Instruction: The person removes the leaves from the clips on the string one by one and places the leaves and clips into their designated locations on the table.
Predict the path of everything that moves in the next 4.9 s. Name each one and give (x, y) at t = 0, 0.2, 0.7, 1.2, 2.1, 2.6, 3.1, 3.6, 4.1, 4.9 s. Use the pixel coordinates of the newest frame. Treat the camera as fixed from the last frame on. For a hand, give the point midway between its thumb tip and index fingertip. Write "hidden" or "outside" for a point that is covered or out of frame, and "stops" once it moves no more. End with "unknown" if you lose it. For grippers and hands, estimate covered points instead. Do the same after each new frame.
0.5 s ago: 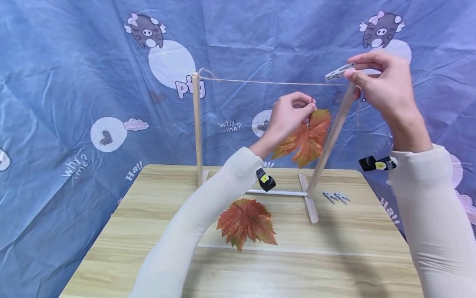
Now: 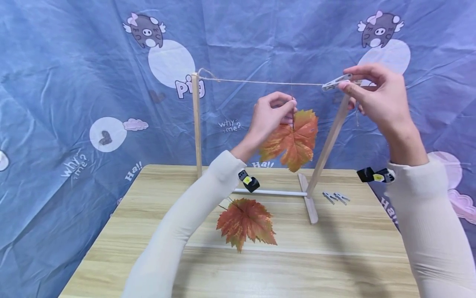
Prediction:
orange-yellow maple leaf: (293, 137) (287, 136) (270, 140) (253, 144) (240, 163) (239, 175) (237, 189) (237, 203) (238, 212) (242, 225)
light gray clothespin: (338, 82) (336, 87) (337, 105) (337, 123) (334, 149) (329, 168) (329, 183) (328, 195) (329, 203) (329, 207)
left hand: (303, 101) (295, 101) (275, 102) (255, 107) (231, 130) (225, 146) (217, 164) (215, 179) (216, 192) (220, 210)
right hand: (350, 76) (348, 82) (348, 99) (347, 117) (346, 150) (340, 168) (338, 184) (339, 198) (339, 207) (340, 211)

